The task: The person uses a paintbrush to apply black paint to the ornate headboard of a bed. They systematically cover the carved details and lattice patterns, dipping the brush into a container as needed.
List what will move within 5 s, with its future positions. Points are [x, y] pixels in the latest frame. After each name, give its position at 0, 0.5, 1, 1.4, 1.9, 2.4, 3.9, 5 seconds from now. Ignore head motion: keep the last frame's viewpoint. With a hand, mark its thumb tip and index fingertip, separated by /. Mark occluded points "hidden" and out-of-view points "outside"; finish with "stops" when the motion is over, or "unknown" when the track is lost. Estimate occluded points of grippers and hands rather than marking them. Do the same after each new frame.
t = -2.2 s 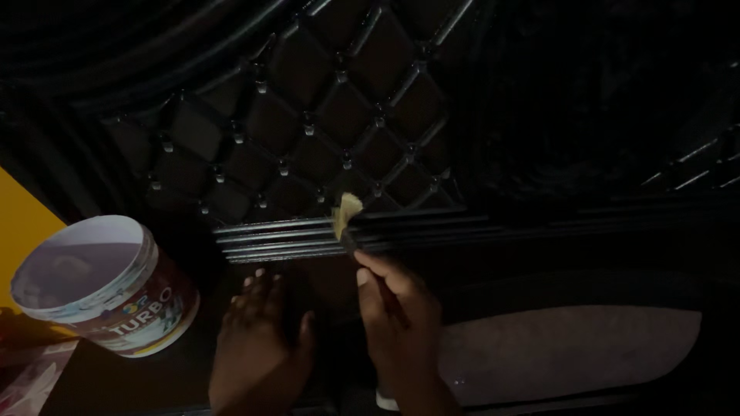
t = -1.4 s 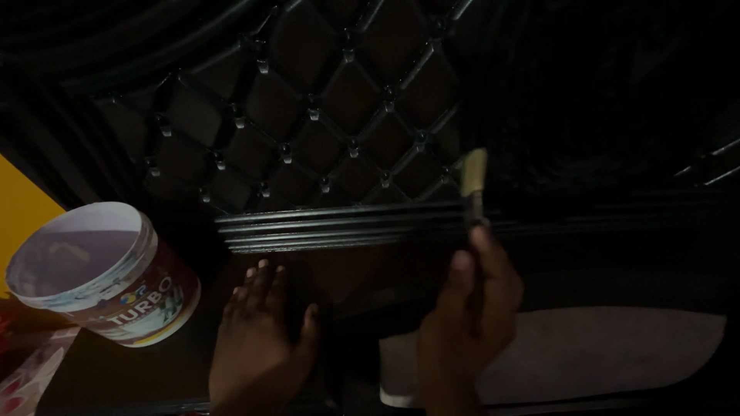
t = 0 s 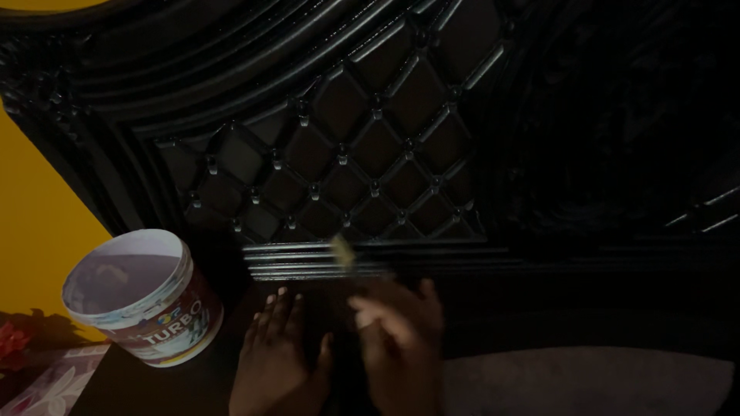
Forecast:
paintbrush with red handle: [357, 277] [368, 279] [359, 281] [481, 270] [443, 279] [365, 283] [489, 292] [462, 274]
right hand: [368, 309]/[362, 297] [371, 311]/[368, 301] [363, 312]/[357, 304] [464, 289]/[460, 287] [443, 311]/[439, 298] [372, 312]/[367, 308] [476, 302]/[476, 292] [462, 302]/[457, 290]

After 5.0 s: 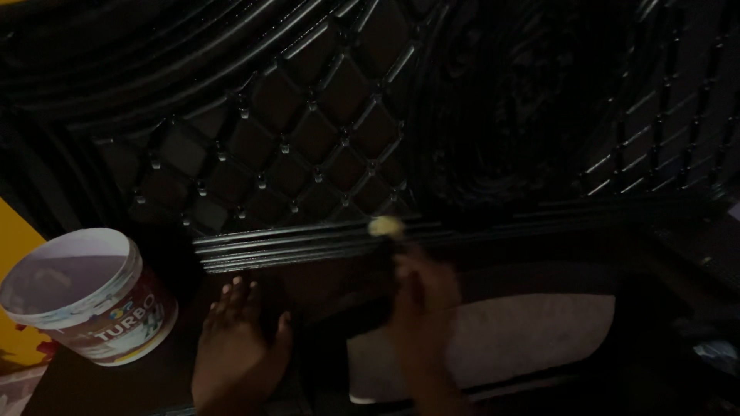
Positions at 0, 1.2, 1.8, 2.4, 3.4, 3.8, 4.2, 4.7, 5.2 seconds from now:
paintbrush with red handle: [402, 246] [411, 222] [370, 192] [394, 198] [297, 261] [356, 244] [404, 248] [360, 241] [298, 260]
right hand: [404, 269]/[400, 260] [402, 255]/[400, 240] [375, 232]/[364, 224] [390, 234]/[379, 226] [314, 289]/[302, 288] [344, 280]/[341, 266] [384, 273]/[375, 261] [364, 275]/[354, 269] [314, 296]/[303, 284]

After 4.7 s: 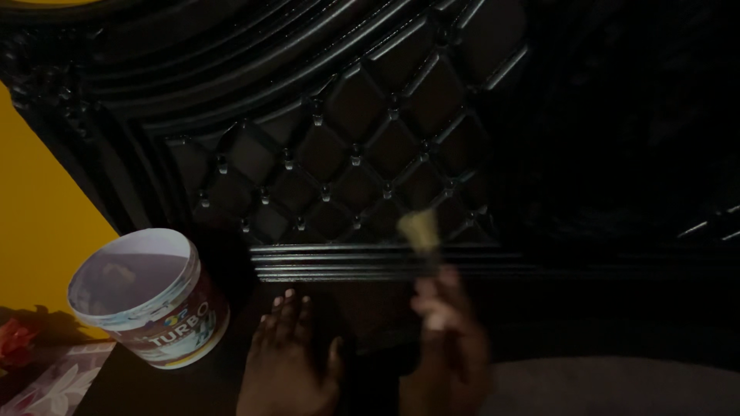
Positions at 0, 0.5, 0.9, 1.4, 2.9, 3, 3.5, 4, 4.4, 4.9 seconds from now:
paintbrush with red handle: [434, 266] [362, 277] [390, 263] [387, 278] [434, 283] [449, 282] [480, 271] [424, 265] [316, 290] [375, 267]
right hand: [436, 307]/[424, 297] [377, 320]/[365, 304] [384, 308]/[373, 298] [387, 321]/[376, 309] [424, 327]/[421, 316] [433, 324]/[438, 310] [455, 314]/[446, 299] [418, 320]/[410, 300] [339, 335]/[322, 333] [370, 317]/[353, 316]

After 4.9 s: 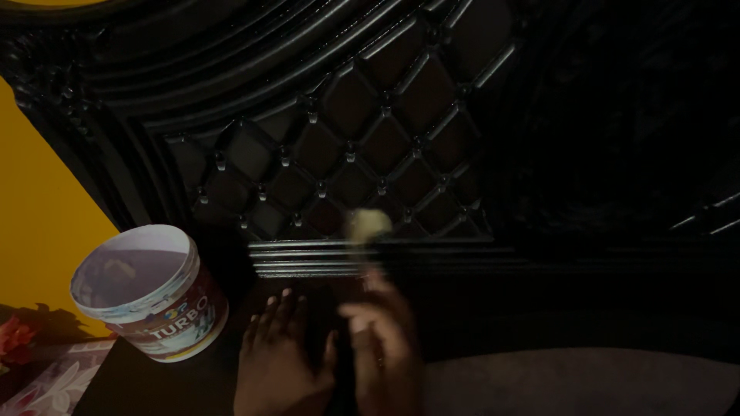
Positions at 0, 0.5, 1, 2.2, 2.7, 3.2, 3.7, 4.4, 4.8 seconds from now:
paintbrush with red handle: [370, 263] [422, 253] [427, 238] [397, 142] [404, 156] [359, 194] [301, 206] [317, 95] [370, 15]
left hand: [330, 335]/[298, 289] [331, 337]/[300, 294] [330, 340]/[299, 294] [334, 337]/[297, 294] [333, 325]/[294, 285] [206, 95]/outside [119, 38]/outside [142, 49]/outside [139, 39]/outside
right hand: [365, 313]/[349, 312] [412, 302]/[400, 292] [419, 300]/[408, 289] [407, 209]/[386, 205] [407, 222]/[385, 216] [384, 242]/[356, 240] [333, 234]/[301, 231] [355, 148]/[322, 123] [374, 118]/[337, 79]

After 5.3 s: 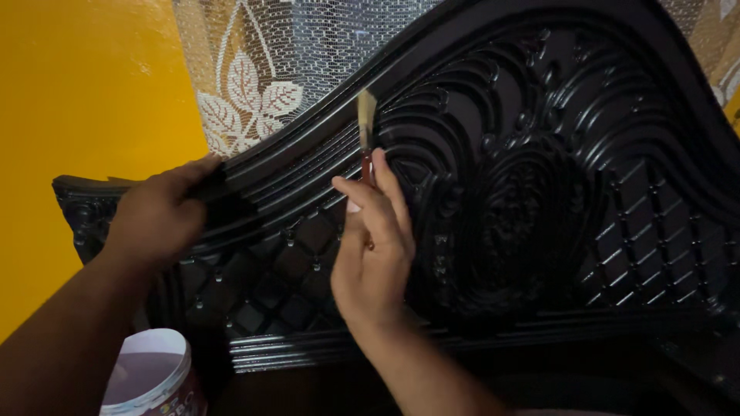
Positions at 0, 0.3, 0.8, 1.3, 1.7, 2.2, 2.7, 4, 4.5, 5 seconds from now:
paintbrush with red handle: [367, 159] [259, 204] [316, 193] [417, 143] [368, 186] [305, 238] [312, 221] [165, 269] [397, 188] [194, 311]
left hand: [188, 205]/[209, 161] [191, 206]/[210, 163] [196, 210]/[210, 166] [205, 208]/[215, 164] [204, 209]/[213, 161] [205, 212]/[213, 162] [193, 207]/[215, 165] [205, 161]/[210, 179] [199, 172]/[211, 162] [199, 182]/[205, 162]
right hand: [345, 202]/[326, 177] [272, 237]/[253, 228] [328, 229]/[313, 218] [425, 190]/[414, 176] [382, 194]/[373, 184] [327, 265]/[315, 259] [318, 265]/[304, 252] [164, 287]/[153, 284] [380, 217]/[369, 207] [201, 319]/[202, 300]

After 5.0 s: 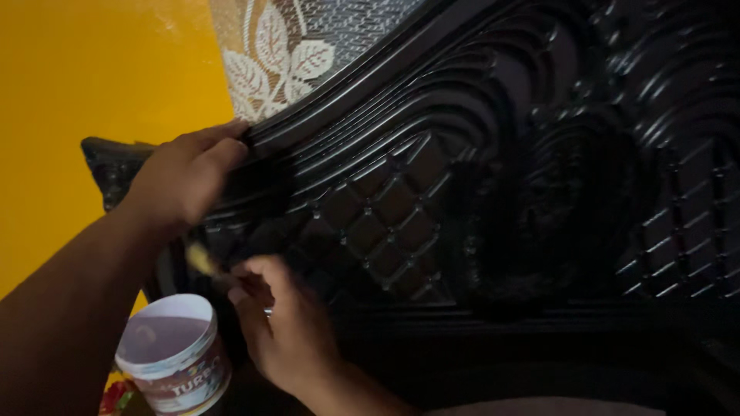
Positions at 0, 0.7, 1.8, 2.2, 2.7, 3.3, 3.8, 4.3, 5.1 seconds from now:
paintbrush with red handle: [228, 281] hidden [354, 162] [423, 141] [481, 164] [419, 187] [341, 261] [302, 274] [384, 239]
left hand: [233, 146]/[238, 125] [235, 159]/[239, 123] [243, 180]/[242, 123] [248, 187]/[242, 122] [255, 197]/[242, 121] [321, 372]/[303, 308] [327, 372]/[305, 332] [328, 371]/[303, 333] [329, 373]/[309, 338]
right hand: [234, 289]/[235, 270] [120, 345]/[147, 343] [366, 176]/[369, 154] [421, 173]/[426, 142] [471, 195]/[469, 172] [423, 214]/[414, 197] [354, 284]/[340, 275] [314, 299]/[303, 290] [390, 262]/[384, 249]

